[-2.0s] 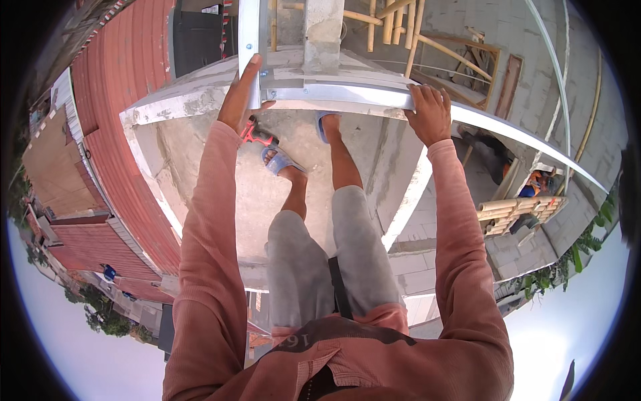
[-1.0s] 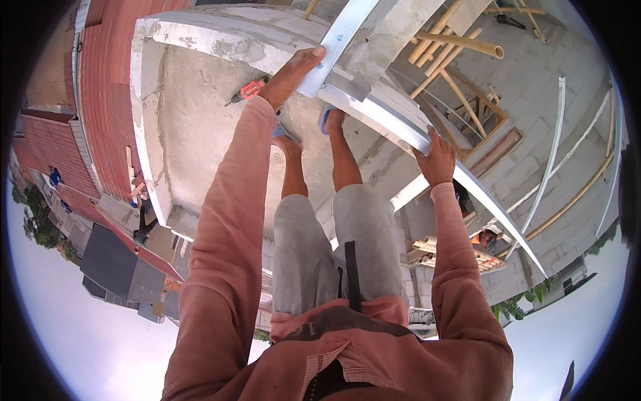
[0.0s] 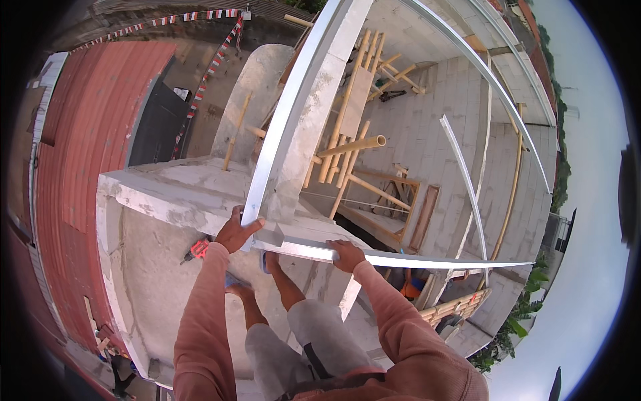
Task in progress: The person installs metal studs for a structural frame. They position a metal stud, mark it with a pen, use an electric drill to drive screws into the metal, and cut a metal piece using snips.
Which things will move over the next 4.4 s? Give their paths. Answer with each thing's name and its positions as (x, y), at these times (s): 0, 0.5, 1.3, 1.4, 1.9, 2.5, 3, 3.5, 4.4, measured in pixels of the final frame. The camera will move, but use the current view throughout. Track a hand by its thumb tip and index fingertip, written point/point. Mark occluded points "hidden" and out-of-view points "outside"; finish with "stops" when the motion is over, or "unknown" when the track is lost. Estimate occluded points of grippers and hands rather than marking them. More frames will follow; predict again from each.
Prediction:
long silver metal stud: (286, 108) (255, 150) (244, 227) hidden hidden hidden hidden hidden hidden
left hand: (262, 222)/(244, 207) (254, 212)/(241, 200) (261, 206)/(250, 196) (264, 205)/(256, 194) (264, 212)/(257, 199) (267, 208)/(257, 200) (263, 207)/(239, 201) stops
right hand: (335, 262)/(327, 242) (336, 268)/(327, 251) (335, 276)/(324, 260) (335, 275)/(326, 258) (336, 273)/(328, 255) (338, 265)/(331, 247) (335, 262)/(328, 244) (338, 264)/(334, 246) (337, 265)/(337, 240)

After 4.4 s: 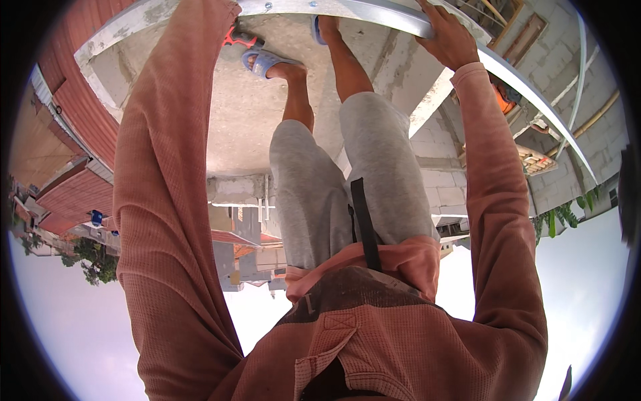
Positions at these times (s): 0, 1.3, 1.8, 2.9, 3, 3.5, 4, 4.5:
right hand: (421, 35)/outside (407, 32)/(414, 6) (407, 36)/(414, 5) (416, 43)/(424, 3) (416, 43)/(424, 2) (417, 48)/(425, 2) (417, 61)/(448, 27) (446, 131)/(457, 129)

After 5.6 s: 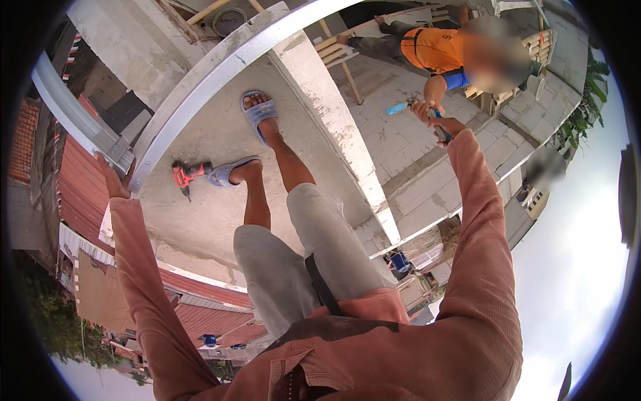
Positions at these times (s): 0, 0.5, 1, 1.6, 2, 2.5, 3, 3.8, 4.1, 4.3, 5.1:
long silver metal stud: (68, 112) (85, 115) (100, 121) (76, 107) (80, 114) (85, 121) (104, 134) (112, 121) (114, 122) (114, 122) (93, 89)
blue-handled snips and pliers: (421, 112) (460, 146) (418, 219) (283, 168) (269, 143) (270, 138) (264, 141) stops
left hand: (101, 149)/(119, 139) (105, 145)/(123, 136) (110, 136)/(126, 126) (106, 142)/(118, 130) (101, 147)/(112, 137) (104, 144)/(112, 133) (108, 140)/(124, 128) (117, 130)/(135, 119) stops
right hand: (433, 126)/(439, 128) (470, 168)/(474, 167) (431, 246)/(436, 233) (303, 184)/(309, 168) (290, 155)/(289, 143) (289, 160)/(293, 143) (243, 212)/(255, 192) (235, 227)/(245, 215) stops

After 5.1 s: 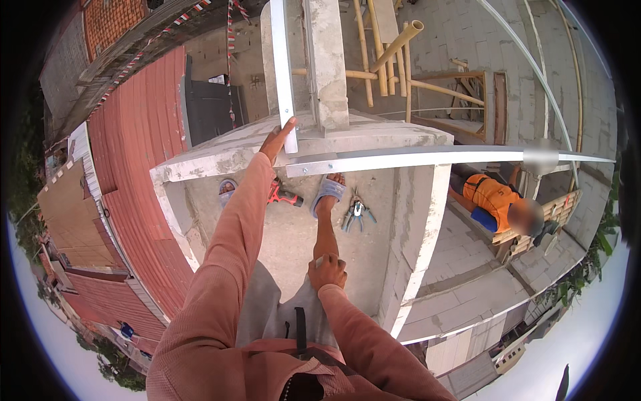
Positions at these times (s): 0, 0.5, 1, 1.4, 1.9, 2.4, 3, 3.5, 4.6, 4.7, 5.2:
long silver metal stud: (281, 65) (281, 17) (280, 15) (279, 16) (285, 22) (274, 35) (245, 19) (205, 31) (220, 24) (217, 27) (183, 54)
left hand: (286, 119)/(283, 125) (295, 120)/(293, 128) (297, 120)/(294, 130) (296, 118)/(295, 128) (300, 120)/(297, 130) (287, 120)/(289, 128) (260, 126)/(260, 126) (213, 134)/(220, 136) (242, 148)/(229, 127) (242, 152)/(227, 129) (217, 190)/(201, 164)
right hand: (308, 263)/(319, 259) (320, 253)/(332, 249) (319, 252)/(333, 249) (318, 252)/(333, 249) (319, 251)/(334, 247) (319, 252)/(334, 249) (319, 252)/(334, 245) (306, 251)/(314, 240) (212, 50)/(224, 53) (213, 58)/(222, 60) (185, 102)/(190, 103)

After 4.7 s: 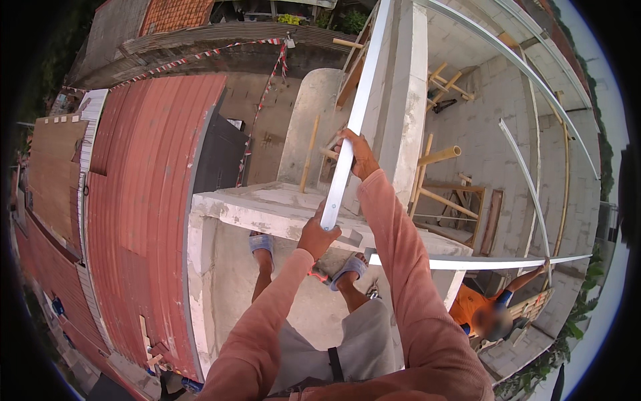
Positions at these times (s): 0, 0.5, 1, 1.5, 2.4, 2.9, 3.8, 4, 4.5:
long silver metal stud: (360, 105) (317, 108) (283, 106) (263, 97) (234, 138) (250, 160) (248, 179) (246, 181) (237, 197)
left hand: (339, 228)/(324, 200) (294, 251)/(282, 220) (273, 238)/(260, 210) (258, 216)/(247, 191) (237, 194)/(227, 172) (240, 180)/(243, 172) (245, 183)/(245, 177) stops
right hand: (340, 129)/(342, 134) (295, 154)/(297, 156) (267, 145)/(272, 145) (249, 127)/(256, 128) (232, 106)/(239, 110) (245, 105)/(240, 108) (245, 113)/(243, 117) (245, 112)/(244, 117) (246, 133)/(240, 114)

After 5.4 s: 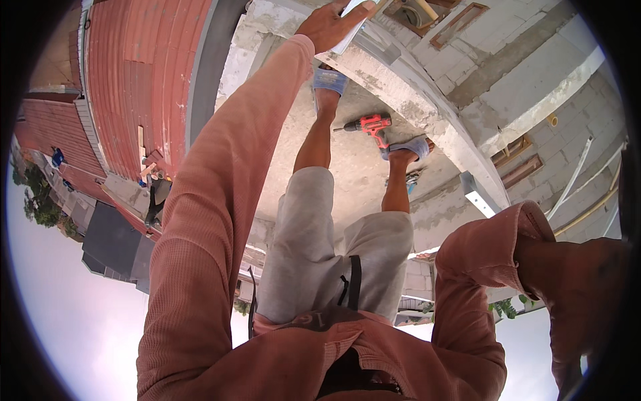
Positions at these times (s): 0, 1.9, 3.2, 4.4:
long silver metal stud: (352, 20) (330, 37) (325, 31) outside
black and white marker pen: hidden (339, 70) (396, 112) hidden
left hand: (367, 9)/outside (352, 2)/(349, 18) (344, 9)/(330, 9) (353, 8)/outside

